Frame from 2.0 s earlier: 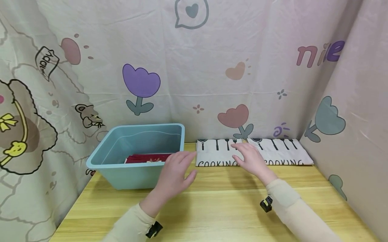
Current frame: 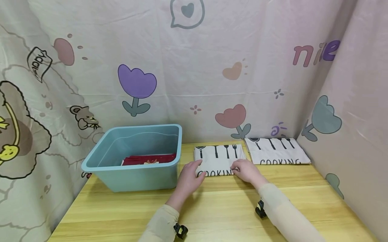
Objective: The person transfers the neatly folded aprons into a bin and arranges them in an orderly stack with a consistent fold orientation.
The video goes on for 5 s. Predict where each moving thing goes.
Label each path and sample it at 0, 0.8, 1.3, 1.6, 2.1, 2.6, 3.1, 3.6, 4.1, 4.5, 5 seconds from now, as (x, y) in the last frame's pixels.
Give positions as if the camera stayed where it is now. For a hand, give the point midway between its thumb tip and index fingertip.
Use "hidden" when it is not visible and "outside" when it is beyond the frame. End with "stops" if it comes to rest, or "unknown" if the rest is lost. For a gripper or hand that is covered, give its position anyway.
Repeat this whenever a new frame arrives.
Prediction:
folded white apron with utensil print: (220, 160) (224, 170) (225, 171) stops
left hand: (200, 167) (200, 167) (198, 164) (197, 162) (195, 160) (192, 160) (192, 162) (195, 163) (196, 165) stops
right hand: (229, 171) (234, 184) (237, 174) (242, 164) (247, 161) (249, 163) stops

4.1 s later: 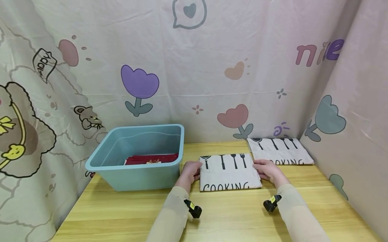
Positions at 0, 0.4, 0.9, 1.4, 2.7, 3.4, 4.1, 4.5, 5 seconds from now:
folded white apron with utensil print: (229, 172) (228, 172) (229, 172) (231, 170) (240, 161) (239, 154) (223, 146) (211, 145) (195, 145)
left hand: (198, 165) (197, 164) (197, 166) (197, 164) (201, 154) (198, 145) (181, 136) (169, 135) (153, 136)

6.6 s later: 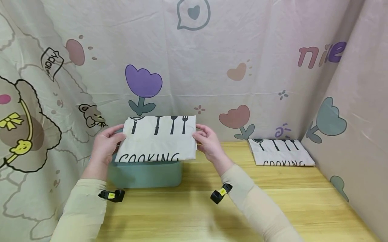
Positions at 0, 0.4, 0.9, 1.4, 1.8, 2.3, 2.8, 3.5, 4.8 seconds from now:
folded white apron with utensil print: (158, 138) (150, 137) (143, 137) (141, 139) (141, 140) (146, 150) (153, 158) stops
left hand: (118, 129) (111, 128) (105, 130) (104, 132) (104, 132) (103, 136) (106, 136) (120, 141) (150, 153)
right hand: (189, 130) (180, 128) (173, 129) (170, 130) (170, 131) (174, 130) (184, 131) (200, 139) (238, 151)

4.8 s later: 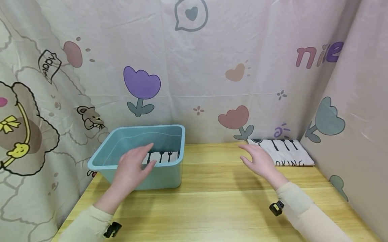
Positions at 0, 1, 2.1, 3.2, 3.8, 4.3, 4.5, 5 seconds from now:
folded white apron with utensil print: (281, 153) (281, 152) (281, 152) (269, 159) (253, 166) (241, 172) stops
left hand: (149, 154) (168, 163) (193, 158) (211, 159) (205, 161) (202, 162) stops
right hand: (238, 152) (262, 156) (268, 161) (256, 171) (239, 178) (227, 186) (224, 188) (227, 180)

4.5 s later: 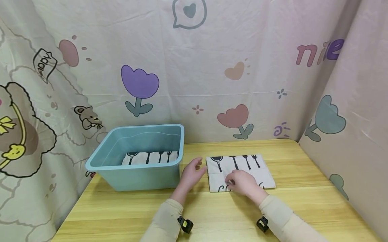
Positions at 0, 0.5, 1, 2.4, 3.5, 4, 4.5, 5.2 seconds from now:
folded white apron with utensil print: (239, 173) (239, 172) (239, 172) (239, 172) (238, 173) (237, 172) (239, 171) (244, 165)
left hand: (201, 163) (200, 162) (200, 163) (204, 164) (205, 167) (203, 167) (204, 165) (207, 157)
right hand: (224, 187) (226, 180) (246, 162) (266, 164) (261, 166) (261, 165) (263, 163) (274, 156)

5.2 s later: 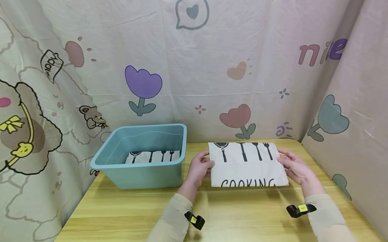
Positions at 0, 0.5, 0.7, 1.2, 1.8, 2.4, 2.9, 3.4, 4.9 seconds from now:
folded white apron with utensil print: (246, 164) (245, 157) (243, 154) (229, 146) (209, 142) (193, 141) (183, 139) (168, 136) (142, 140)
left hand: (209, 156) (207, 149) (204, 145) (188, 136) (167, 134) (150, 133) (139, 130) (126, 128) (103, 130)
right hand: (276, 155) (277, 149) (276, 146) (263, 136) (244, 132) (229, 129) (219, 126) (204, 123) (174, 128)

